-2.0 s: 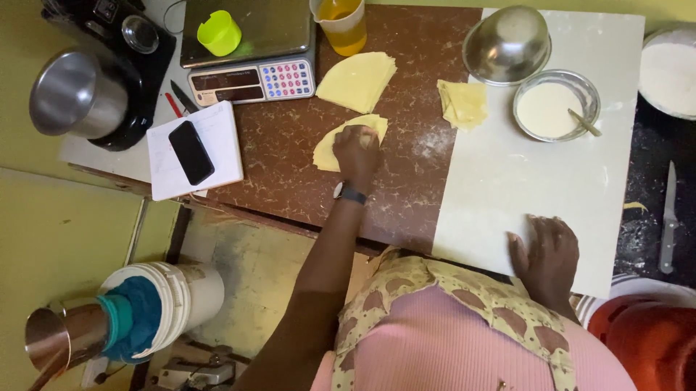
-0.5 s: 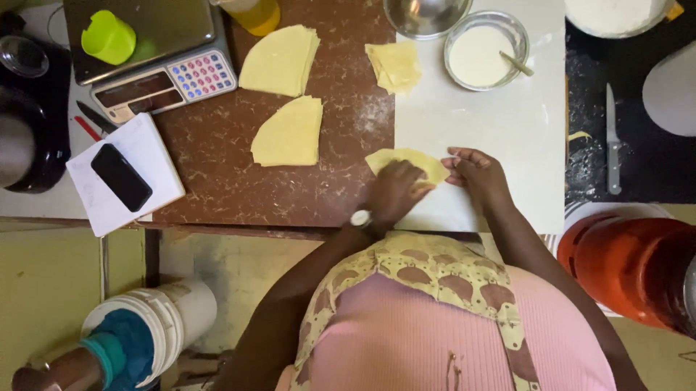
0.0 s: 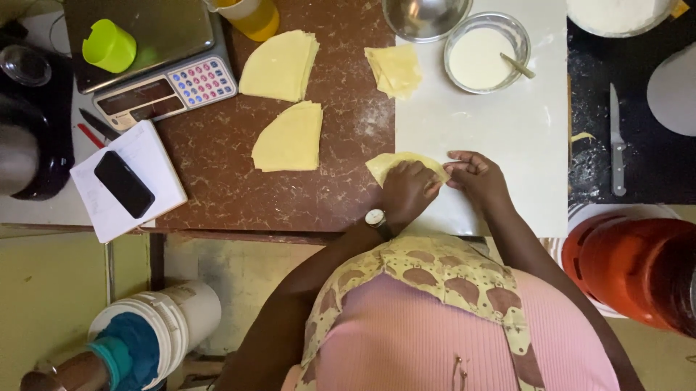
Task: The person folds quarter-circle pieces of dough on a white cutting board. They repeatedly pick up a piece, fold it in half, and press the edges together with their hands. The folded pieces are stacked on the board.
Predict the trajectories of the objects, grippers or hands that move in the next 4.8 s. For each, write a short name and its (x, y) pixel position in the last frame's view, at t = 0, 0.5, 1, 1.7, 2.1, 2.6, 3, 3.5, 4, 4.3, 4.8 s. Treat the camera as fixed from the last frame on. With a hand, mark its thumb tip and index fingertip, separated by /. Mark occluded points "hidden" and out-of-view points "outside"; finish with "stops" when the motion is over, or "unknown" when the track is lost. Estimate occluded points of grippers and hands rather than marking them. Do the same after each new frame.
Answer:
quarter-circle dough sheet: (411, 164) (411, 162) (428, 168) (445, 190) (405, 176) (438, 179) (438, 177) (442, 162) (441, 170) (442, 169) (441, 176)
quarter-circle dough sheet: (400, 163) (398, 161) (359, 140) (352, 132) stops
left hand: (439, 183)/(433, 179) (436, 178)/(428, 173) (330, 126)/(333, 123) (428, 166)/(438, 167) (397, 161)/(397, 160) (417, 162)/(411, 146) (409, 176)/(403, 171) (405, 169)/(408, 157) (425, 159)/(424, 155) (427, 159)/(427, 155) (424, 161)/(424, 161)
right hand: (450, 171)/(450, 154) (448, 173)/(447, 154) (470, 171)/(471, 153) (485, 153)/(450, 160) (473, 170)/(465, 161) (472, 153)/(463, 154) (470, 158)/(468, 147) (413, 191)/(423, 159) (440, 186)/(441, 176) (439, 192)/(442, 184) (458, 96)/(473, 87)

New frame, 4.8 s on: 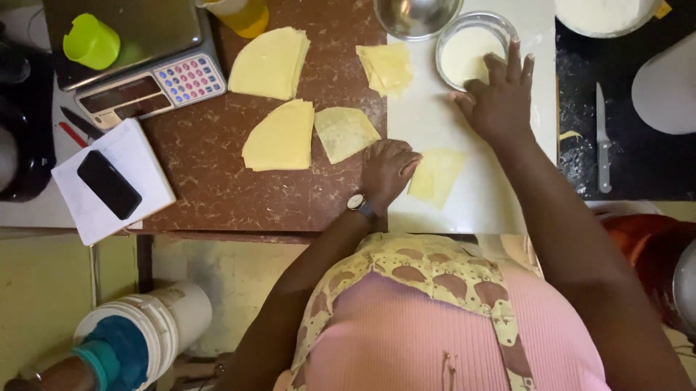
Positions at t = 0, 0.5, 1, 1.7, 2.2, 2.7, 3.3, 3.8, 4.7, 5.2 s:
quarter-circle dough sheet: (436, 176) (434, 180) (429, 179) (437, 178) (438, 177) (422, 180) (432, 178) (434, 178) (433, 181) (432, 185)
right hand: (453, 96)/(466, 87) (457, 120)/(469, 111) (428, 179)/(430, 150) (449, 183)/(464, 155) (445, 185)/(468, 159) (421, 173)/(422, 151) (447, 167)/(447, 153) (458, 173)/(460, 158) (444, 201)/(447, 200) (473, 184)/(475, 175)

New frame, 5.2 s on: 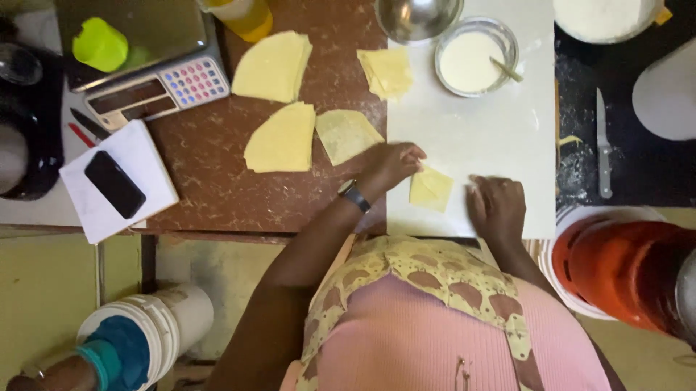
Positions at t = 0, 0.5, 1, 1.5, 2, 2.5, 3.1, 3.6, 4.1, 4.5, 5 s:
quarter-circle dough sheet: (431, 188) (398, 81) stops
quarter-circle dough sheet: (347, 135) (347, 135) (365, 148) (411, 198) (433, 190) (445, 174) (442, 172) (440, 168) (437, 169) (439, 177) (434, 180)
left hand: (421, 169)/(423, 161) (366, 79)/(359, 75) (365, 125)/(365, 116) (402, 179)/(410, 154) (403, 179)/(402, 167) (399, 170)/(392, 162) (413, 163)/(408, 156) stops
right hand: (470, 188)/(473, 179) (472, 188)/(474, 178) (473, 188)/(475, 182) (432, 187)/(431, 163) (444, 164)/(447, 153) (414, 190)/(417, 161) (433, 192)/(434, 174) (428, 191)/(428, 167) (430, 198)/(428, 172) (469, 114)/(477, 88) (445, 135)/(453, 122)

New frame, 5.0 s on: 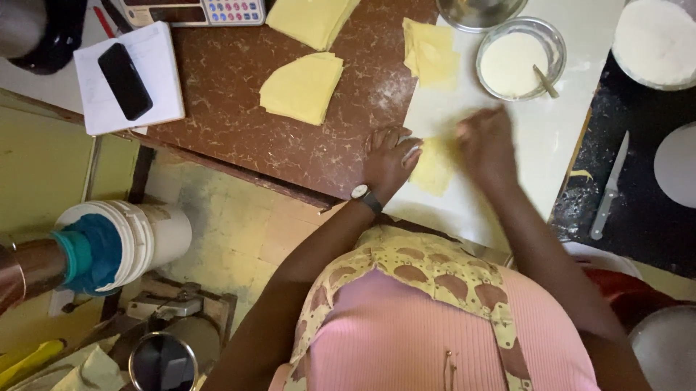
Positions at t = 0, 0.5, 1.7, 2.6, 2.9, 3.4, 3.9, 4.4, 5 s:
quarter-circle dough sheet: (434, 166) (429, 165) (431, 163) (432, 167) (427, 169) (430, 170) (434, 141) (436, 59) (436, 59)
left hand: (420, 148)/(420, 141) (421, 147)/(419, 142) (420, 146)/(418, 144) (420, 140)/(432, 127) (421, 139)/(424, 134) (421, 140)/(420, 136) (441, 114)/(443, 110) (360, 56)/(338, 58) (288, 69)/(262, 68)
right hand: (461, 127)/(472, 117) (424, 168)/(442, 137) (437, 163)/(447, 139) (457, 160)/(460, 148) (443, 173)/(442, 170) (440, 203)/(449, 197) (468, 191)/(471, 181) stops

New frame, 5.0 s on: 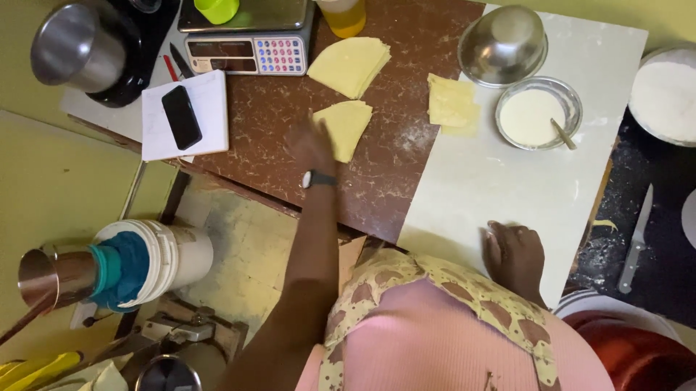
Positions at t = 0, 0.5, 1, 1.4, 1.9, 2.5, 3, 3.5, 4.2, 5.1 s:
quarter-circle dough sheet: (343, 128) (342, 127) (324, 125) (325, 130) (433, 191) (449, 199) (457, 209) (454, 209) (466, 209) (455, 219)
quarter-circle dough sheet: hidden hidden (328, 128) (328, 132) (383, 181) (369, 175) stops
left hand: (322, 114)/(299, 112) (320, 123)/(317, 123) (333, 139)/(325, 140) (333, 141)/(325, 145) (433, 204)/(434, 199) (432, 180)/(439, 166) (432, 199)/(438, 180) (430, 209)/(435, 206) (454, 198)/(452, 195) (443, 195)/(445, 196)
right hand: (484, 234)/(487, 225) (484, 230)/(487, 223) (487, 218)/(489, 214) (487, 212)/(485, 211) (453, 199)/(455, 188) (481, 212)/(483, 192) (490, 218)/(488, 202) (453, 211)/(461, 195) (456, 225)/(461, 213) (486, 200)/(490, 198)

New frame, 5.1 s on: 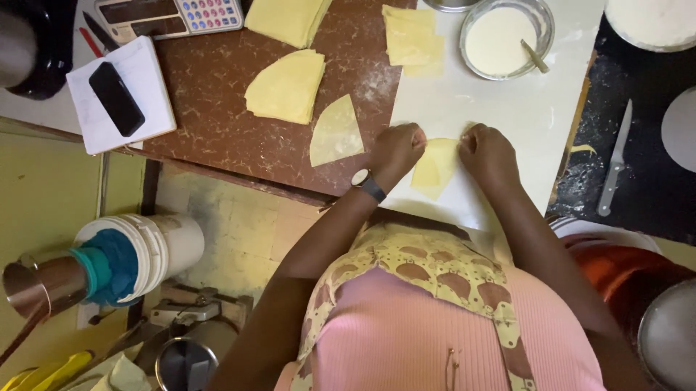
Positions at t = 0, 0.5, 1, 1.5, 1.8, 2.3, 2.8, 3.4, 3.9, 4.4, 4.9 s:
left hand: (419, 143)/(420, 144) (419, 139)/(415, 133) (419, 141)/(414, 135) (416, 139)/(413, 136) (417, 138)/(413, 136) (416, 137)/(412, 138) (415, 139)/(412, 138) (415, 133)/(417, 129) (416, 137)/(419, 134) (417, 139)/(418, 130) (427, 130)/(430, 123)
right hand: (464, 142)/(468, 139) (475, 104)/(492, 79) (445, 132)/(456, 114) (434, 157)/(444, 129) (422, 166)/(429, 134) (434, 161)/(453, 129) (444, 139)/(448, 126) (457, 144)/(462, 129) (453, 155)/(446, 151) (441, 175)/(441, 174) (466, 187)/(472, 177)

